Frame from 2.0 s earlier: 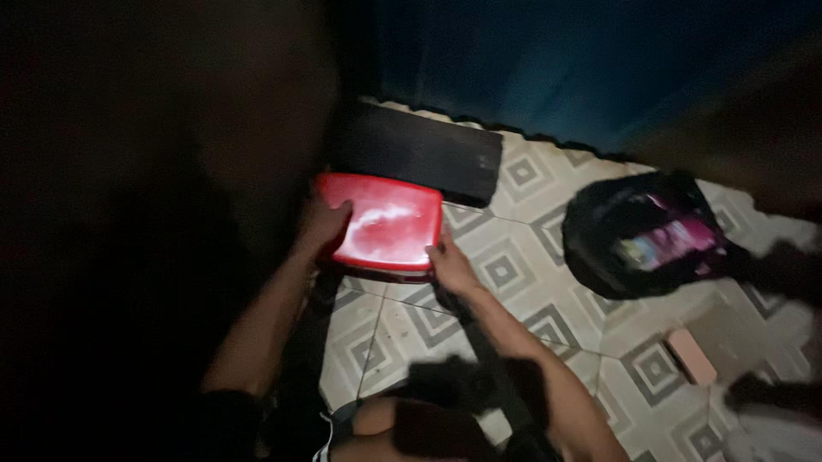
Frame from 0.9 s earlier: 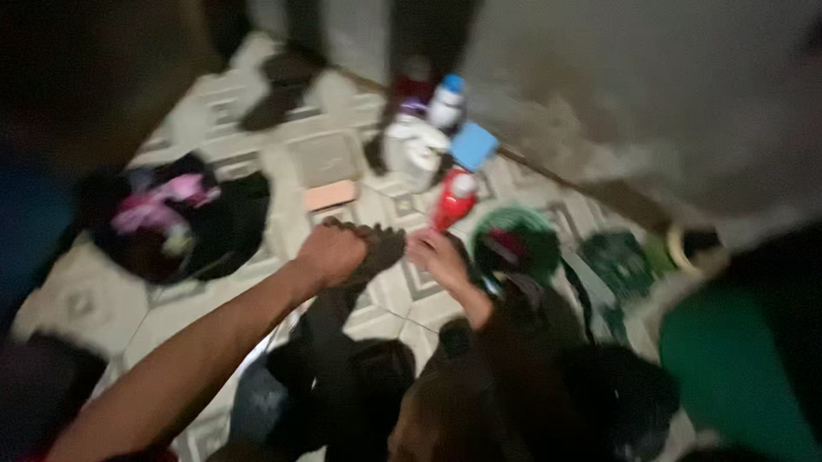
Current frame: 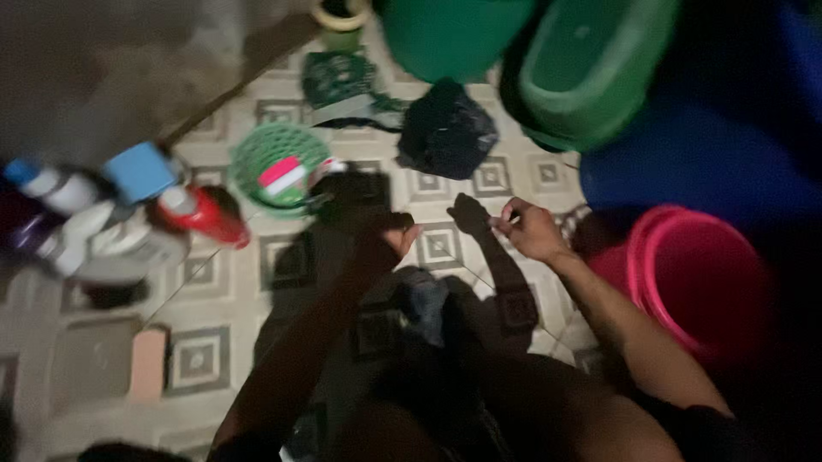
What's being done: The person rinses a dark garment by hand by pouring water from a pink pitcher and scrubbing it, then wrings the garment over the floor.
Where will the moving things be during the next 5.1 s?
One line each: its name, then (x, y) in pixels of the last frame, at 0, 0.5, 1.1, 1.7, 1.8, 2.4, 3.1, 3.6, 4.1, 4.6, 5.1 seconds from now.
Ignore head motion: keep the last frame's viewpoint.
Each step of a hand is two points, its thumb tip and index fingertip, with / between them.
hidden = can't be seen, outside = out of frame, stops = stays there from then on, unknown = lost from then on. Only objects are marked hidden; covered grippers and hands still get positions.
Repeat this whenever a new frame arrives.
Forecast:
green oblong plastic basin: (593, 64) (593, 64) (593, 64) (620, 41) (608, 51) (523, 155) (470, 185) (472, 163) stops
left hand: (415, 228)/(409, 224) (466, 227)/(466, 217) (549, 181)/(545, 173) (509, 176)/(502, 175) (499, 171)/(494, 173) (395, 127)/(404, 129) (374, 184)/(364, 184) (372, 172)/(372, 180) (390, 178)/(388, 174) (390, 142)/(383, 138) (327, 99)/(320, 93)
right hand: (492, 222)/(505, 224) (530, 228)/(529, 219) (599, 128)/(602, 132) (606, 119)/(623, 117) (607, 134)/(626, 130) (573, 259)/(577, 248) (550, 249)/(545, 236) (557, 219)/(552, 214) (540, 236)/(538, 202) (484, 133)/(477, 118) (356, 75)/(360, 75)

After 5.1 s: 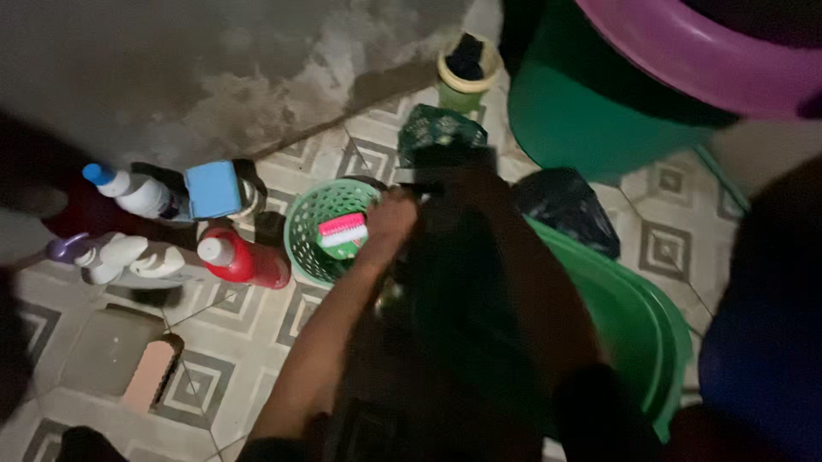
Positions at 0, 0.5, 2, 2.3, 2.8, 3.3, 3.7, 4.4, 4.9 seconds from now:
green oblong plastic basin: (572, 331) (572, 331) (572, 331) (572, 331) (572, 331) (572, 331) (572, 331) (556, 341) (674, 351)
green patterned underwear: (441, 139) (437, 137) (536, 335) (532, 341) (525, 351) (518, 361) (518, 361) (518, 361) hidden
navy underwear with gray waistband: hidden hidden (453, 160) (453, 160) (448, 157) (580, 157) (552, 332) (679, 266) (679, 266)
left hand: (412, 203)/(407, 192) (420, 201)/(406, 173) (447, 260)/(441, 254) (413, 226)/(409, 196) (413, 232)/(410, 197) (503, 241)/(485, 185) (512, 324)/(513, 314) (466, 318)/(456, 283) (578, 228)/(579, 205)
right hand: (453, 185)/(458, 182) (474, 129)/(480, 127) (545, 271)/(542, 259) (468, 199)/(468, 195) (469, 175)/(471, 161) (618, 184)/(627, 183) (617, 380)/(610, 352) (672, 433)/(683, 416) outside

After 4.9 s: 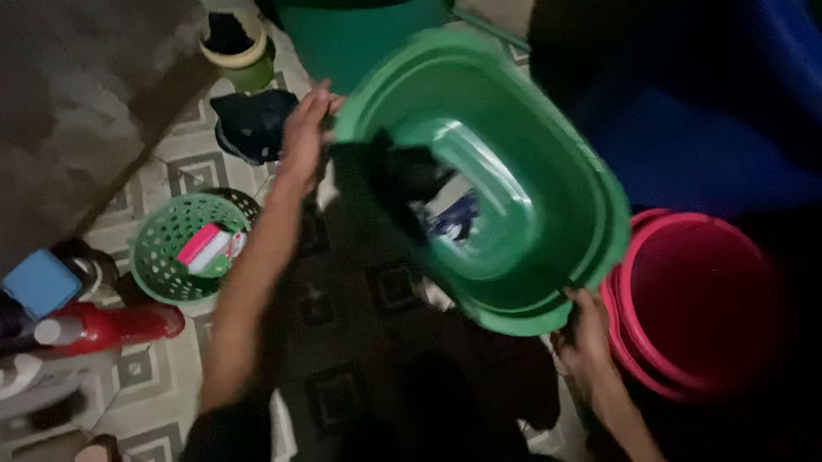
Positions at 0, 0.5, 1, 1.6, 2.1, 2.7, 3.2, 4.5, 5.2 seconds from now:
green oblong plastic basin: (480, 182) (527, 139) (524, 108) (510, 99) (485, 114) stops
pink water dipper: hidden hidden hidden hidden hidden outside outside (643, 296) (553, 223)
left hand: (331, 113)/(329, 95) (381, 168)/(378, 159) (382, 212)/(381, 202) (399, 255)/(400, 246) (490, 277)/(491, 270) (799, 270)/(808, 256) outside (463, 310)/(463, 298) (363, 287)/(369, 264)
right hand: (567, 283)/(570, 282) (543, 235)/(546, 221) (517, 193)/(529, 188) (493, 165)/(486, 166) (560, 343)/(558, 342) outside outside (671, 340)/(662, 331) (617, 315)/(618, 300)

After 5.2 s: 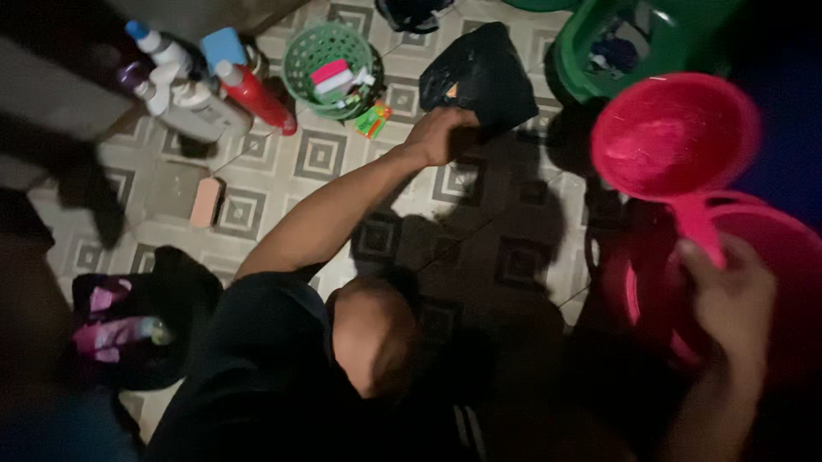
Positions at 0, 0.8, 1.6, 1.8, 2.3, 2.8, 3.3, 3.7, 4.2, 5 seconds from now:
pink water dipper: (674, 139) (492, 146) (586, 168) (617, 165) (568, 239) (517, 342) (492, 401) (508, 332) (538, 217) (649, 288)
left hand: (463, 144)/(477, 125) (431, 164)/(439, 158) (493, 148)/(498, 142) (512, 143)/(524, 143) (513, 206)/(523, 203) (487, 260)/(497, 261) (468, 277)/(469, 271) (472, 257)/(478, 258) (487, 196)/(482, 194) (470, 150)/(467, 147)
right hand: (688, 248)/(698, 240) (559, 197)/(558, 182) (620, 241)/(635, 239) (633, 248)/(666, 248) (526, 308)/(552, 329) (461, 398)/(487, 416) (422, 445)/(445, 461) (450, 389)/(479, 402) (512, 299)/(512, 307) (574, 358)/(563, 353)

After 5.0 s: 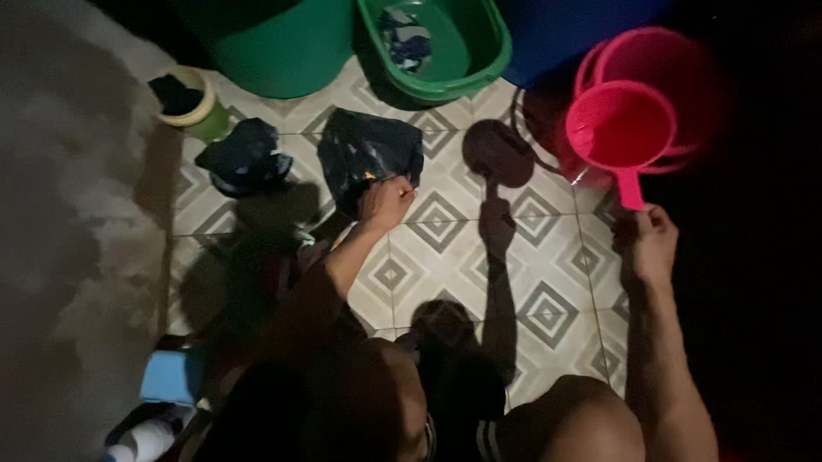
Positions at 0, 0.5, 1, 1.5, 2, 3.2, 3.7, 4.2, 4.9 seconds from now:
pink water dipper: (620, 126) (689, 59) (627, 98) (586, 106) stops
small black plastic bag: (370, 157) (370, 157) (370, 157) (370, 157) (342, 140) (290, 60) (278, 95) stops
dark garment with gray trim: (245, 162) (245, 162) (245, 162) (245, 162) (245, 162) (245, 162) (245, 162) (182, 132) (217, 129)
left hand: (414, 194)/(409, 195) (450, 199)/(449, 190) (456, 212)/(452, 208) (405, 191)/(402, 183) (346, 184)/(339, 183) (240, 45)/(234, 41) (216, 126)/(198, 108) (168, 153)/(152, 146) (190, 126)/(179, 117)
right hand: (641, 208)/(631, 214) (689, 143)/(669, 144) (637, 118)/(617, 123) (563, 149)/(569, 139) (388, 181)/(367, 158) (361, 49)/(333, 11) (272, 51)/(273, 16) (212, 153)/(195, 131) (215, 116)/(206, 111)

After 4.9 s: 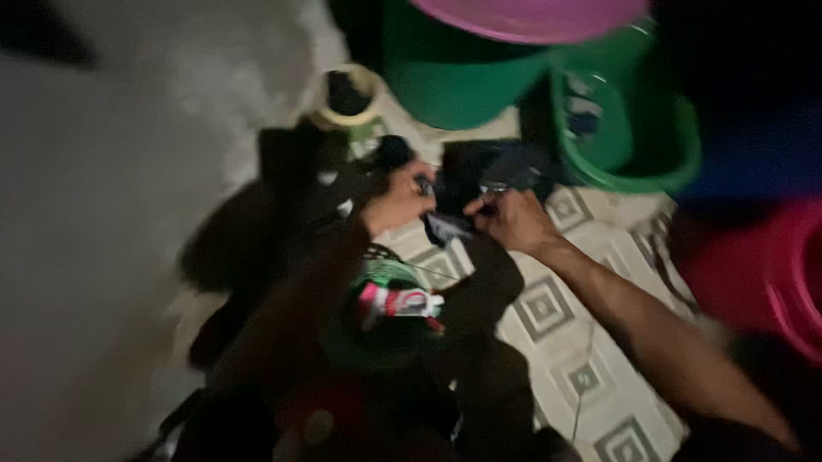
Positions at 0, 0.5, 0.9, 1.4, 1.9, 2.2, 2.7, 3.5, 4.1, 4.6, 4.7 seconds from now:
pink water dipper: outside outside outside hidden hidden hidden hidden (767, 302) outside outside outside
dark garment with gray trim: (447, 212) (709, 436) outside outside outside outside outside outside outside (694, 425) (689, 426)
small dark garment: (392, 154) (392, 154) (392, 154) (392, 154) (392, 154) (399, 170) (632, 375) outside outside hidden hidden
left hand: (426, 199)/(419, 185) (683, 392)/(677, 382) (632, 419)/(639, 416) (596, 304)/(581, 297) (382, 217)/(374, 217) (385, 211)/(378, 208) (586, 342)/(582, 330) (637, 353)/(635, 351) (757, 361)/(743, 371) outside outside
right hand: (478, 220)/(470, 209) (750, 454)/(744, 437) outside (664, 335)/(659, 329) (419, 193)/(429, 185) (413, 189)/(412, 181) (660, 375)/(657, 355) (763, 319)/(754, 342) outside outside outside

